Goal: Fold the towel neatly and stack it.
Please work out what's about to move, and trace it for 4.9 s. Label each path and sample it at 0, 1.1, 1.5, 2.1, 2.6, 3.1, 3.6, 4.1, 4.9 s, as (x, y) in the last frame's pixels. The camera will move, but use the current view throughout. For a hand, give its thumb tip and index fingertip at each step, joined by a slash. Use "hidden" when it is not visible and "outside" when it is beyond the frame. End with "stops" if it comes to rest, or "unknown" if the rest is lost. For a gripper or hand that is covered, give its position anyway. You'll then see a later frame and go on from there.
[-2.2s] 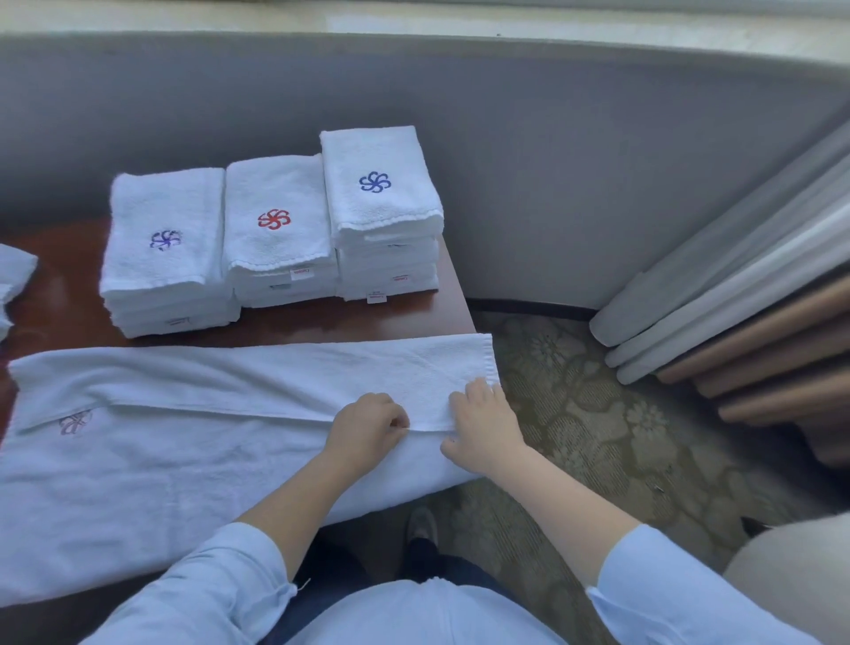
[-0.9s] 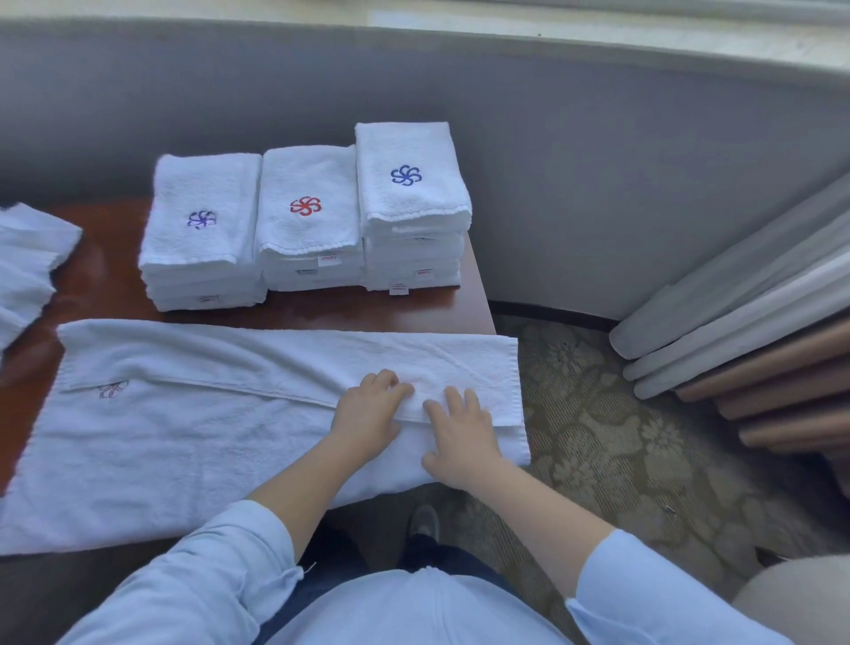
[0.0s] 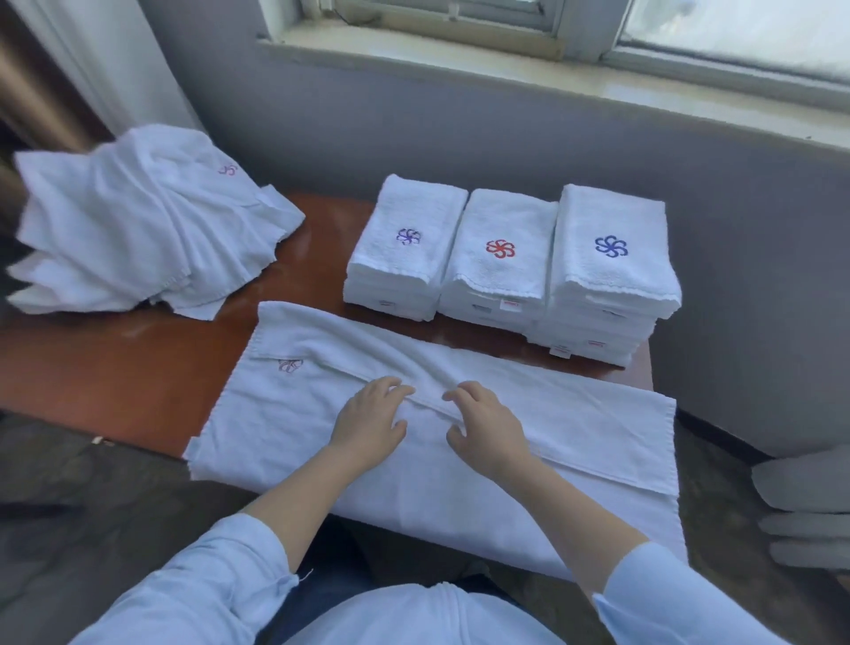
white towel with red flower: (438, 436) (360, 415) (379, 431) (378, 422) (372, 421) (376, 429) (363, 441) (353, 428) (382, 396)
left hand: (403, 415)/(411, 382) (248, 339)/(255, 347) (239, 386)/(251, 380) (276, 377)/(288, 337) (243, 393)/(259, 356) (177, 464)/(215, 430) (181, 439)/(170, 451) (175, 394)/(163, 411) (236, 340)/(238, 336)
right hand: (458, 422)/(446, 392) (328, 364)/(325, 364) (300, 402)/(305, 394) (305, 413)/(320, 370) (296, 442)/(316, 394) (286, 501)/(291, 455) (294, 501)/(290, 482) (332, 432)/(326, 438) (366, 371)/(364, 365)

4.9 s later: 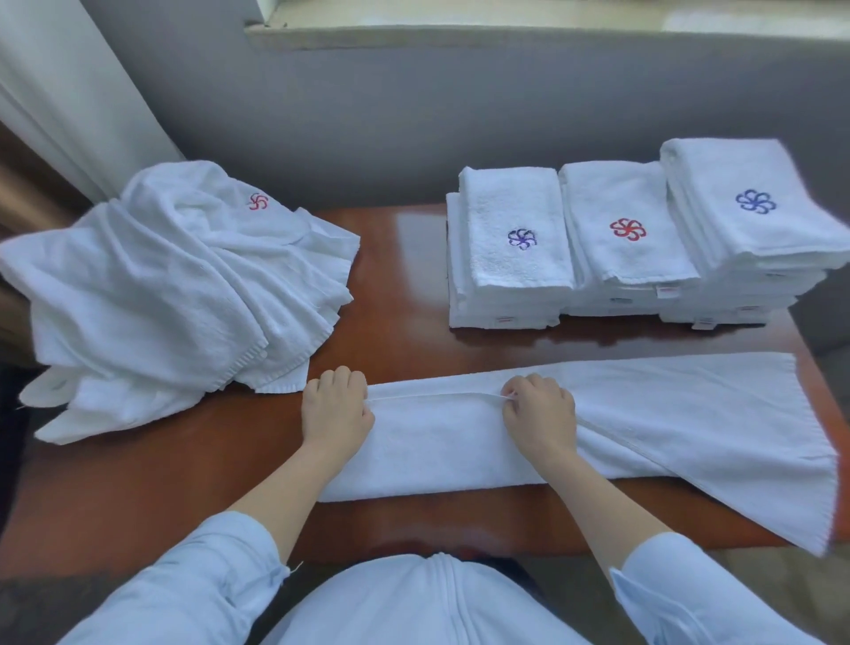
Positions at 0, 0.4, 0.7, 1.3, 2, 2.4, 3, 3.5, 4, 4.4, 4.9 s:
white towel with red flower: (558, 426) (546, 422) (528, 426) (572, 430) (633, 430) (594, 420) (588, 424) (613, 434) (563, 442) (504, 432) (487, 431)
left hand: (357, 404)/(358, 399) (477, 416)/(486, 403) (577, 433)/(588, 427) (695, 474)/(705, 455) (720, 394)/(712, 397) (710, 407)/(722, 393) (733, 420)/(743, 386) (796, 371)/(791, 379) (633, 388)/(631, 397) (543, 401)/(544, 415) (567, 440)/(567, 389)
right hand: (519, 400)/(510, 393) (571, 442)/(572, 409) (655, 479)/(657, 446) (800, 547)/(762, 502) (847, 392)/(849, 393) (799, 390)/(801, 354) (807, 405)/(813, 395) (799, 390)/(797, 331) (744, 398)/(719, 350) (622, 419)/(610, 371) (587, 424)/(591, 376)

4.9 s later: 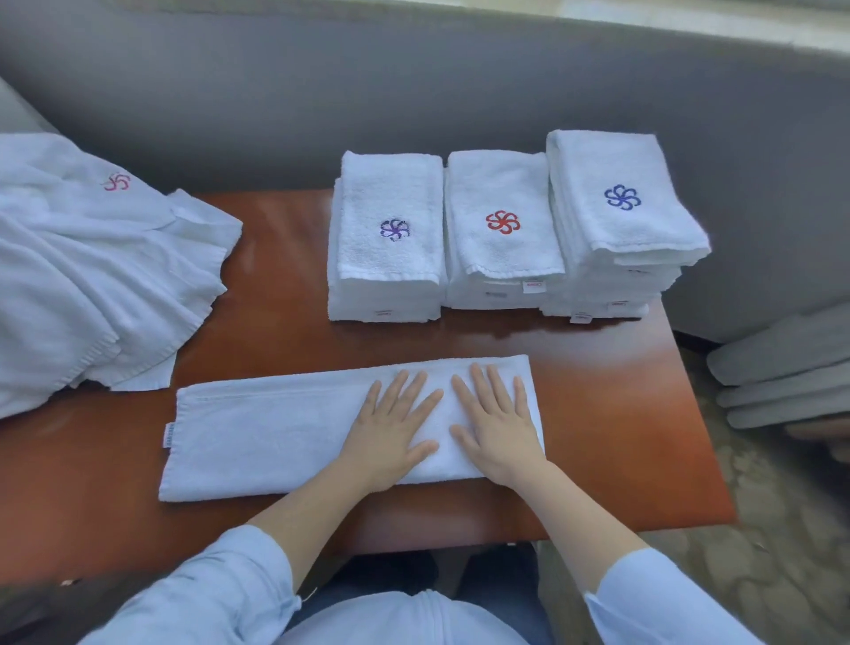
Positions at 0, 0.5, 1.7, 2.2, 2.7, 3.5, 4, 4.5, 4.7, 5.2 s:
white towel with red flower: (352, 430) (377, 433) (494, 438) (480, 438) (485, 447) (580, 438) (584, 429) (573, 429) stops
left hand: (434, 436)/(436, 386) (464, 453)/(460, 389) (372, 446)/(356, 401) (317, 419)/(310, 381) (371, 399)/(388, 374) (584, 373)/(569, 370) (614, 413)/(605, 380) (593, 476)/(610, 408) (540, 436)/(583, 408) (529, 442)/(500, 428)
right hand: (456, 420)/(461, 372) (479, 429)/(485, 379) (446, 447)/(432, 395) (366, 461)/(365, 420) (327, 441)/(353, 402) (648, 409)/(651, 398) (663, 400)/(671, 366) (629, 408)/(612, 367) (624, 431)/(628, 395) (610, 450)/(633, 460)

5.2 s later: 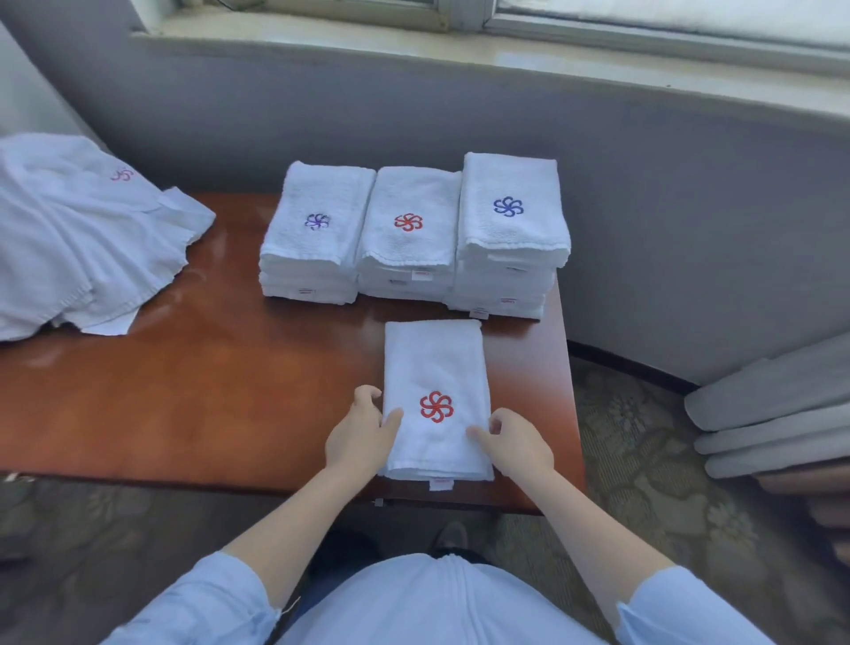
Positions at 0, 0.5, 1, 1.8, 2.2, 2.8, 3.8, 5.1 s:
white towel with red flower: (436, 399) (435, 402) (434, 406) (434, 408) (434, 414) (421, 412) (398, 184) (413, 205)
left hand: (394, 405)/(375, 393) (396, 427)/(393, 402) (431, 424)/(412, 365) (410, 432)/(395, 374) (396, 427)/(397, 387) (377, 450)/(385, 378) (347, 212)/(363, 150) (321, 256)/(321, 223)
right hand: (473, 426)/(491, 436) (477, 425)/(491, 422) (453, 423)/(462, 366) (450, 430)/(476, 374) (464, 440)/(474, 388) (452, 445)/(457, 373) (443, 209)/(436, 147) (367, 252)/(353, 212)

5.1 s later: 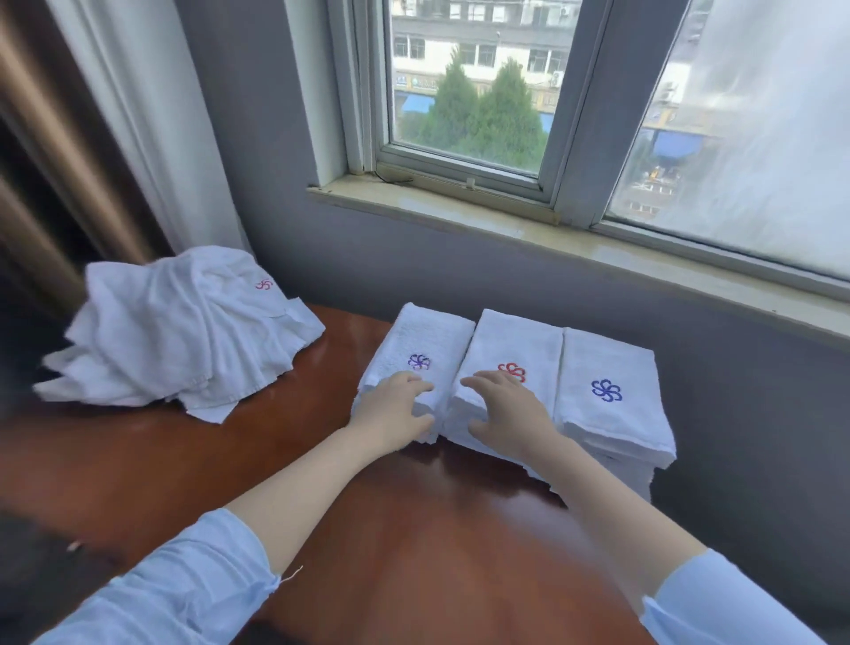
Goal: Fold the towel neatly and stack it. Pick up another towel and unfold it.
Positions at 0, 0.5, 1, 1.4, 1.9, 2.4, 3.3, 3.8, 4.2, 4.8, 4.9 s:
white towel with red flower: (153, 326) (153, 326) (153, 326) (153, 326) (156, 334) (154, 327) (247, 371) (349, 485) (365, 520) stops
crumpled white towel: (259, 332) (259, 332) (259, 332) (259, 332) (259, 332) (259, 332) (259, 332) (259, 332) (259, 332) (261, 398) (267, 397)
left hand: (428, 412)/(431, 378) (188, 455)/(195, 421) outside outside (43, 291)/(61, 276) (93, 254)/(115, 244) (163, 287)/(176, 280) (282, 450)/(308, 432) (256, 406)/(275, 393) (211, 336)/(216, 311) (217, 345)/(222, 314)
right hand: (471, 418)/(463, 376) (284, 437)/(267, 392) (57, 405)/(53, 355) (79, 338)/(83, 301) (121, 287)/(149, 267) (121, 262)/(124, 264) (196, 310)/(201, 301) (367, 470)/(361, 459) (307, 441)/(310, 424) (251, 324)/(297, 326) (243, 341)/(289, 338)

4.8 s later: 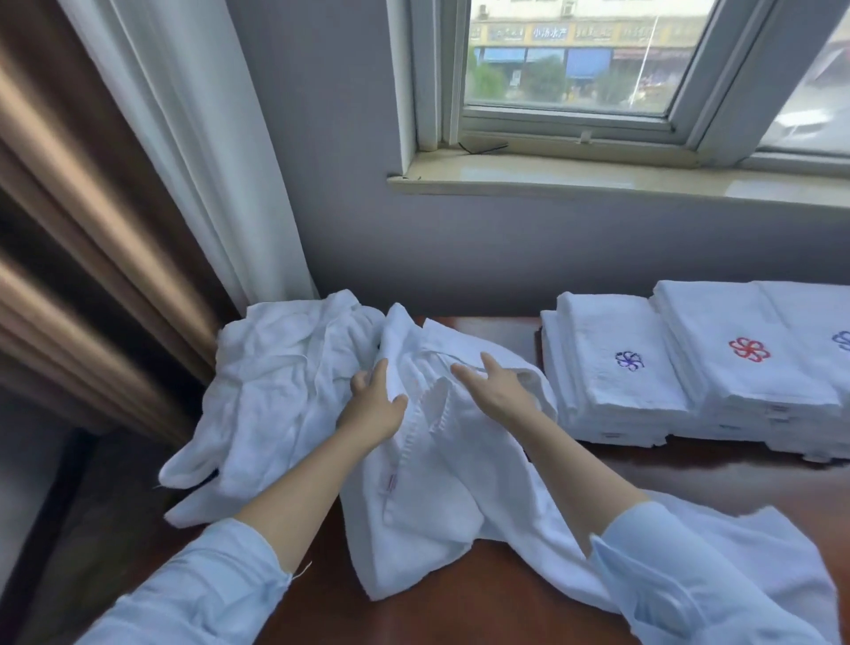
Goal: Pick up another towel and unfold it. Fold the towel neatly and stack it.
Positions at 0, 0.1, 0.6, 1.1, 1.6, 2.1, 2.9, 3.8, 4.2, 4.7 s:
white towel with red flower: (618, 545) (618, 545) (618, 545) (618, 545) (590, 527) (600, 561) (681, 604) (681, 613) (645, 584) (617, 576)
crumpled white towel: (432, 439) (432, 436) (396, 418) (348, 401) (329, 384) stops
left hand: (399, 391)/(381, 357) (402, 400)/(380, 358) (365, 320)/(366, 284) (349, 389)/(363, 358) (454, 504)/(493, 475) (521, 566)/(539, 552) (640, 529)/(621, 524) (569, 596)/(573, 563) (562, 633)/(547, 564) (687, 606)/(702, 580)
right hand: (456, 367)/(484, 352) (443, 388)/(471, 366) (390, 352)/(408, 356) (397, 401)/(410, 369) (532, 565)/(547, 523) outside/(650, 569) (783, 568)/(794, 587) (693, 599)/(664, 565) outside/(623, 598) outside/(788, 638)

